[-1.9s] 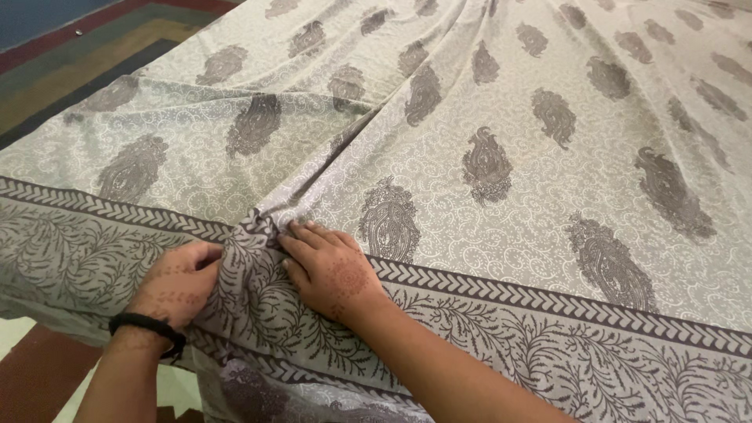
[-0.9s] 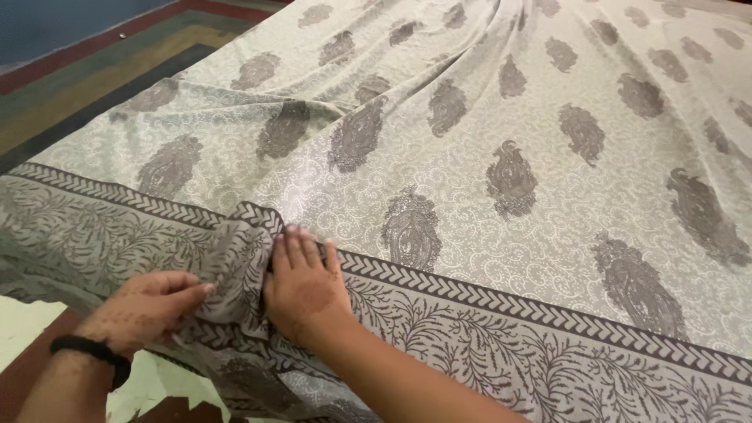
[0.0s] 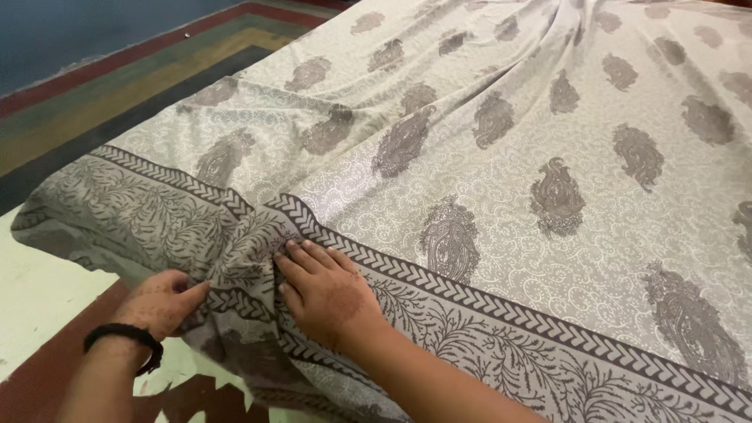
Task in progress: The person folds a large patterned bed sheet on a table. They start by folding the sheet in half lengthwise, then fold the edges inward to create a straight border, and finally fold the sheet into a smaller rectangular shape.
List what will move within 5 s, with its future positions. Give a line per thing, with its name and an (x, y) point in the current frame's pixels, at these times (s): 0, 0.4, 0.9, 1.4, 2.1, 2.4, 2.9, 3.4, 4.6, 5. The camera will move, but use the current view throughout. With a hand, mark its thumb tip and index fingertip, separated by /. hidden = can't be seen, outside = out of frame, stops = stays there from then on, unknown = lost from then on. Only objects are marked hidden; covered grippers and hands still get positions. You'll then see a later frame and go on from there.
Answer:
gray paisley-patterned bed sheet: (482, 194) (489, 193) (496, 199) (495, 197) (497, 201) (501, 202) (501, 199) (504, 196) (476, 164) (475, 159)
left hand: (207, 287)/(194, 294) (166, 250)/(148, 246) (138, 234)/(129, 233) (203, 273)/(158, 284) (210, 275)/(213, 284) (192, 292)/(184, 302) (223, 317)/(207, 318) (258, 265)/(265, 240) (283, 184)/(266, 170) (297, 175)/(285, 160)
right hand: (288, 286)/(283, 253) (291, 288)/(291, 253) (263, 335)/(272, 272) (274, 307)/(271, 269) (274, 312)/(272, 269) (279, 305)/(280, 263) (274, 329)/(271, 265) (303, 247)/(321, 216) (322, 194)/(322, 173) (308, 216)/(315, 187)

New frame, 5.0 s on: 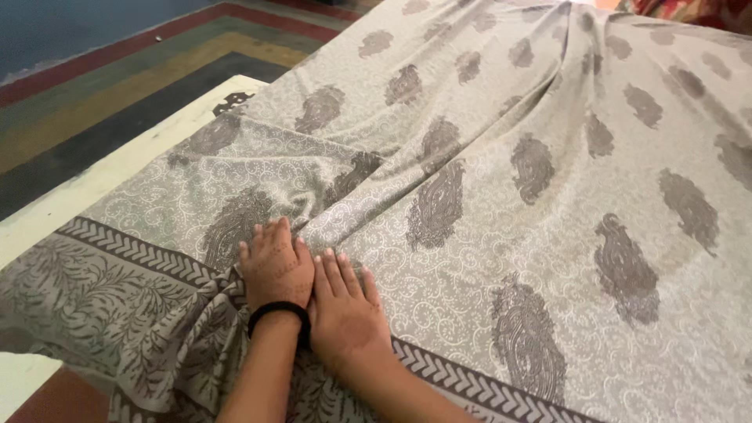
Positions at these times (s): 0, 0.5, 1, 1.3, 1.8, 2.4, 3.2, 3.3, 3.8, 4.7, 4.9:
gray paisley-patterned bed sheet: (517, 229) (519, 242) (521, 248) (533, 254) (538, 268) (546, 274) (543, 274) (542, 271) (538, 280) (545, 274) (546, 272)
left hand: (297, 238)/(281, 217) (265, 293)/(224, 259) (199, 269)/(183, 269) (193, 316)/(150, 298) (180, 357)/(153, 350) (124, 351)/(116, 342) (48, 420)/(96, 397) (125, 410)/(131, 401) (132, 397)/(144, 393) (26, 374)/(12, 368) (98, 381)/(76, 372)
right hand: (314, 299)/(321, 258) (303, 292)/(306, 258) (296, 301)/(293, 274) (280, 336)/(272, 302) (231, 362)/(253, 298) (235, 422)/(223, 355) (240, 390)/(217, 344) (227, 399)/(208, 343) outside/(210, 356) outside/(211, 360) outside/(213, 356)

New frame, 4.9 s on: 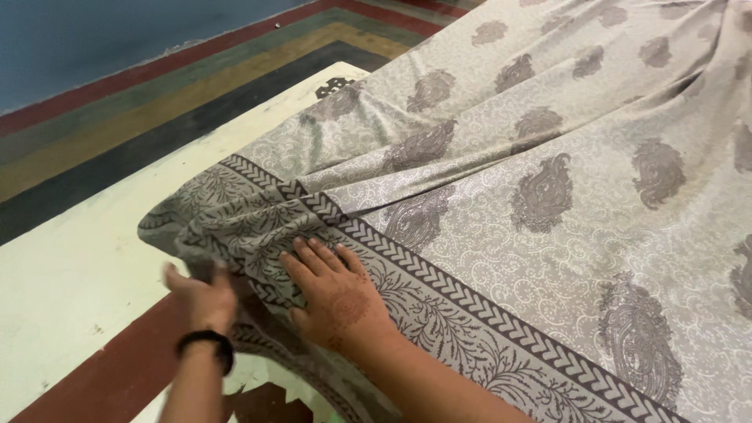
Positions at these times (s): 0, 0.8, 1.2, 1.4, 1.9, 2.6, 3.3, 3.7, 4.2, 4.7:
gray paisley-patterned bed sheet: (593, 235) (599, 243) (603, 242) (602, 236) (598, 238) (579, 233) (554, 212) (540, 223) (500, 218) (520, 233)
left hand: (206, 265)/(192, 258) (268, 306)/(273, 305) (257, 307)/(245, 308) (247, 276)/(242, 259) (315, 240)/(305, 210) (315, 220)/(290, 195) (301, 217)/(282, 200) (251, 218)/(244, 208) (222, 198)/(220, 201) (231, 241)/(197, 233)
right hand: (294, 313)/(287, 253) (292, 298)/(294, 254) (295, 296)/(296, 255) (311, 275)/(310, 248) (333, 251)/(335, 224) (329, 244)/(328, 211) (321, 238)/(324, 208) (288, 248)/(275, 229) (256, 292)/(247, 246) (259, 311)/(245, 237)

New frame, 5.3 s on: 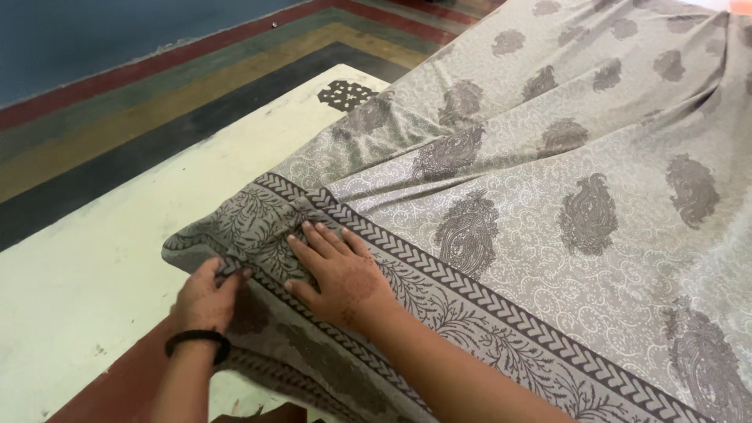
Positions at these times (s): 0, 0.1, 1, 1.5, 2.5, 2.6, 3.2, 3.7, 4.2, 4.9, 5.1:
gray paisley-patterned bed sheet: (573, 244) (573, 242) (571, 241) (565, 235) (528, 195) (521, 189) (538, 194) (539, 194) (545, 193) (536, 193) (536, 193)
left hand: (247, 268)/(233, 266) (242, 279)/(225, 275) (283, 322)/(281, 335) (360, 234)/(358, 216) (353, 192)/(343, 169) (384, 198)/(386, 179) (375, 151)/(359, 131) (387, 159)/(381, 154) (376, 124)/(374, 126) (436, 175)/(434, 158) (430, 173)/(428, 154)
right hand: (288, 284)/(294, 234) (290, 292)/(293, 234) (297, 293)/(292, 236) (357, 233)/(365, 198) (387, 191)/(397, 169) (392, 187)/(402, 164) (404, 183)/(418, 164) (403, 184)/(418, 164) (407, 184)/(420, 164) (462, 190)/(476, 182) (505, 195)/(522, 183)

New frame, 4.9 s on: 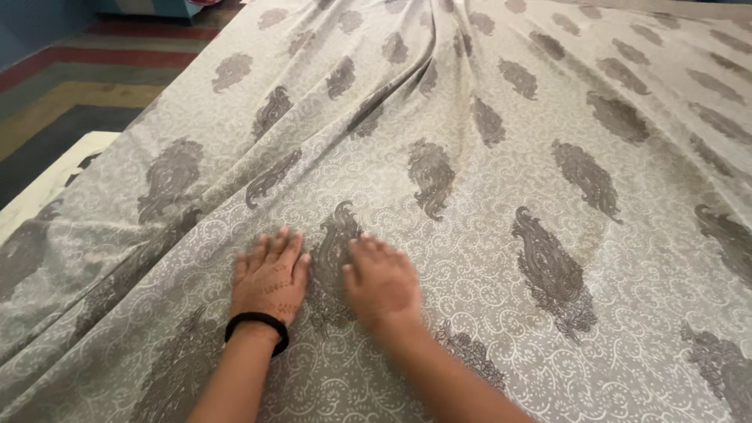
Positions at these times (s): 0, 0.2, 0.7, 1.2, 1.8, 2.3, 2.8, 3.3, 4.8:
gray paisley-patterned bed sheet: (423, 231) (422, 232) (425, 228) (429, 224) (428, 233) (464, 238) (476, 262) (444, 317) (435, 324)
left hand: (306, 256)/(294, 230) (298, 256)/(285, 228) (349, 246)/(335, 216) (379, 245)/(370, 218) (281, 263)/(259, 236) (245, 309)/(220, 279) (148, 404)/(116, 368) outside outside
right hand: (346, 267)/(355, 244) (395, 253)/(403, 224) (396, 252)/(400, 224) (397, 252)/(402, 226) (400, 250)/(406, 223) (289, 313)/(296, 272) outside/(157, 394) outside outside

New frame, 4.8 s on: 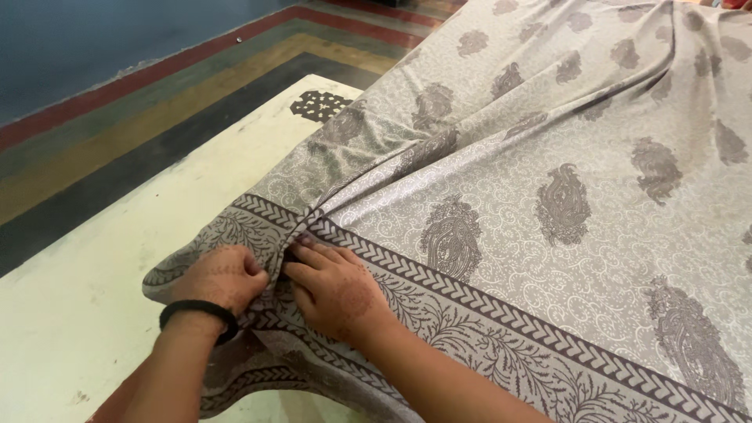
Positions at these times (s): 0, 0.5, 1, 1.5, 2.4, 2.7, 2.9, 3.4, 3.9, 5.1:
gray paisley-patterned bed sheet: (555, 229) (556, 225) (557, 223) (558, 222) (545, 213) (546, 216) (545, 217) (535, 226) (520, 217) (521, 215)
left hand: (263, 276)/(254, 273) (198, 235)/(191, 237) (240, 237)/(218, 220) (209, 268)/(206, 239) (168, 268)/(149, 263) (174, 269)/(171, 255) (182, 251)/(180, 241) (151, 252)/(163, 248) (195, 256)/(200, 257) (179, 222)/(148, 204)
right hand: (299, 287)/(287, 265) (291, 290)/(284, 266) (286, 293)/(281, 267) (293, 328)/(246, 287) (272, 283)/(267, 249) (267, 279)/(263, 251) (261, 293)/(257, 249) (258, 308)/(241, 237) (237, 301)/(242, 230) (227, 291)/(217, 235)

